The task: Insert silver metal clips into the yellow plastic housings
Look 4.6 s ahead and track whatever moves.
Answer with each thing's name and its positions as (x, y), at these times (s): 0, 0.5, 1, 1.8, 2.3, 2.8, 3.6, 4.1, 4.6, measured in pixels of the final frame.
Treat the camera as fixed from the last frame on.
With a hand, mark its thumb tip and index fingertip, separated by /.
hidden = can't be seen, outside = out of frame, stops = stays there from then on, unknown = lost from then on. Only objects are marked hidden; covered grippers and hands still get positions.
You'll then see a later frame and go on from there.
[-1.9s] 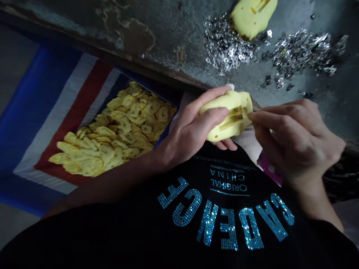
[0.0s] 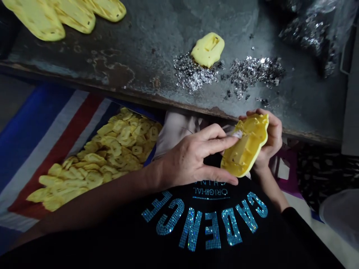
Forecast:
yellow plastic housing: (245, 146) (144, 121) hidden hidden hidden hidden hidden hidden hidden
yellow plastic housing: (208, 49) (208, 49) (208, 52) (203, 121) (205, 121) (204, 121) (206, 127) (204, 127) (211, 127)
silver metal clip: hidden hidden hidden hidden (246, 101) (246, 100) (230, 120) (228, 124) hidden
left hand: (236, 185)/(247, 140) (125, 138)/(114, 128) (125, 128)/(115, 111) (202, 115)/(190, 114) (207, 116)/(192, 114) (204, 118)/(193, 117) (206, 129)/(196, 128) (207, 128)/(196, 128) (215, 148)/(203, 138)
right hand: (241, 141)/(257, 110) (215, 80)/(210, 63) (204, 56)/(204, 35) (250, 102)/(242, 99) (249, 100)/(249, 96) (246, 103)/(248, 104) (234, 126)/(230, 123) (232, 131)/(225, 123) (225, 131)/(228, 114)

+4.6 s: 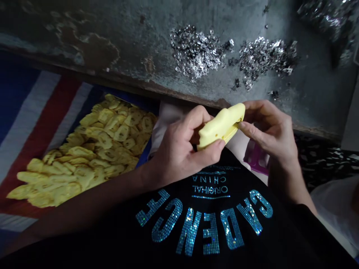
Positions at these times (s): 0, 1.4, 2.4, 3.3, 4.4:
yellow plastic housing: (222, 126) (218, 123) (198, 144) (196, 132) (203, 134)
left hand: (226, 149)/(213, 138) (229, 127)/(218, 107) (203, 125)/(206, 116) (204, 111)/(203, 101) (211, 114)/(209, 105)
right hand: (235, 129)/(239, 110) (238, 138)/(245, 107) (234, 91)/(233, 90) (240, 102)/(237, 104) (242, 105)/(243, 101)

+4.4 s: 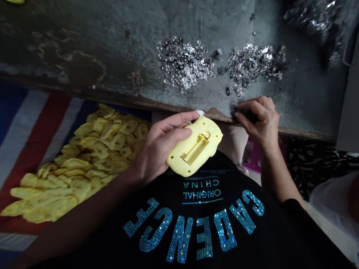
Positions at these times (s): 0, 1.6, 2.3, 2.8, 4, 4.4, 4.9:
yellow plastic housing: (195, 146) (204, 150) (242, 136) (253, 156) (170, 130) (169, 134) (170, 135)
silver metal clip: (235, 111) (211, 145) hidden hidden (182, 128) (182, 132) (182, 132)
left hand: (200, 127)/(200, 116) (207, 138)/(210, 118) (241, 190)/(245, 133) (240, 201)/(256, 157) (154, 126)/(171, 108) (156, 128)/(171, 111) (156, 129)/(171, 112)
right hand: (235, 112)/(236, 108) (218, 148)/(219, 128) (239, 144)/(256, 109) (246, 164)/(272, 124) (220, 79)/(216, 75) (233, 98)/(226, 97) (211, 100)/(213, 101)

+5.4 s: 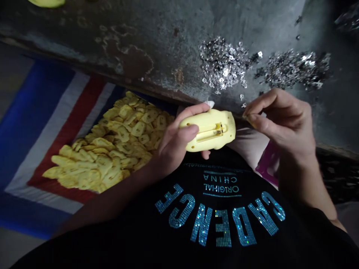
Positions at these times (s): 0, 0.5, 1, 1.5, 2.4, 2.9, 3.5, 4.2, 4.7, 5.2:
yellow plastic housing: (208, 130) (221, 144) (227, 144) (221, 140) (266, 170) (266, 163) hidden hidden hidden hidden
yellow plastic housing: outside outside outside outside outside outside outside outside (166, 27) (235, 128)
silver metal clip: (219, 131) (232, 146) hidden hidden hidden hidden hidden hidden hidden hidden
silver metal clip: (245, 117) (238, 140) (240, 145) (232, 137) hidden hidden hidden hidden hidden hidden
left hand: (199, 125)/(210, 108) (224, 147)/(226, 115) (233, 159)/(234, 119) (225, 143)/(227, 114) (264, 215)/(287, 157) (256, 205)/(283, 164) (125, 140)/(117, 129) (161, 122)/(166, 117) (164, 88)/(164, 72) (219, 110)/(206, 108)
right hand: (243, 118)/(247, 119) (238, 147)/(244, 139) (235, 148)/(252, 141) (240, 140)/(250, 137) (267, 164)/(281, 139) (267, 155)/(293, 133) (156, 7)/outside (142, 3)/outside unknown

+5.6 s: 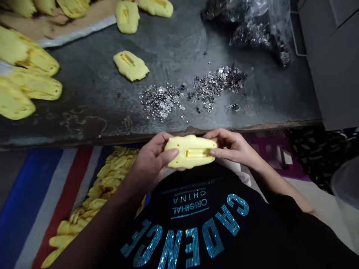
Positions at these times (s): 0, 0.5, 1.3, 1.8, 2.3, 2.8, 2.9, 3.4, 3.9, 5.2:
yellow plastic housing: (191, 151) (194, 151) (189, 145) (178, 153) (174, 155) (169, 156) (167, 157) (175, 157) (178, 158) (181, 159)
silver metal clip: hidden (236, 108) (234, 115) (206, 136) (203, 138) (204, 137) (204, 137) (204, 138) (204, 142) hidden
left hand: (185, 150)/(176, 144) (184, 149)/(178, 142) (191, 148)/(179, 146) (185, 151)/(176, 153) (183, 155)/(174, 156) (182, 154)/(172, 155) (184, 158)/(172, 158) (184, 160)/(172, 161) (192, 167)/(177, 165) (195, 169)/(181, 168)
right hand: (207, 156)/(204, 141) (240, 109)/(238, 109) (237, 117)/(237, 118) (212, 140)/(206, 141) (209, 142)/(201, 143) (209, 141)/(203, 137) (206, 142)/(205, 136) (204, 142)/(209, 135) (200, 150)/(206, 134) (202, 152)/(203, 135)

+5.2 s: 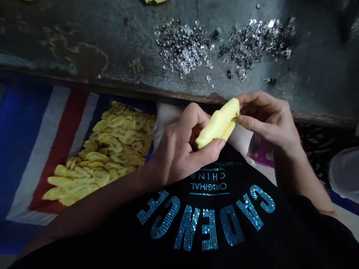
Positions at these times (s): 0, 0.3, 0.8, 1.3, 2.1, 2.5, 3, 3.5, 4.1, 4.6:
yellow plastic housing: (219, 125) (231, 141) (239, 155) (237, 129) (184, 119) (171, 117) (191, 130) (200, 136) (198, 130) (198, 130)
silver metal clip: hidden hidden hidden hidden hidden (213, 89) (199, 115) (208, 121) (205, 109) (204, 120)
left hand: (221, 142)/(205, 138) (234, 181)/(221, 152) (232, 203)/(246, 125) (228, 170)/(231, 108) (182, 118)/(173, 125) (167, 108)/(157, 117) (193, 122)/(177, 125) (200, 123)/(188, 127) (198, 118)/(188, 122) (201, 118)/(189, 124)
right hand: (233, 125)/(232, 106) (229, 128)/(236, 110) (239, 137)/(254, 114) (241, 125)/(252, 107) (213, 119)/(213, 107) (213, 89)/(212, 91) (200, 126)/(203, 113) (207, 125)/(206, 109) (204, 113)/(209, 104) (215, 120)/(203, 126)

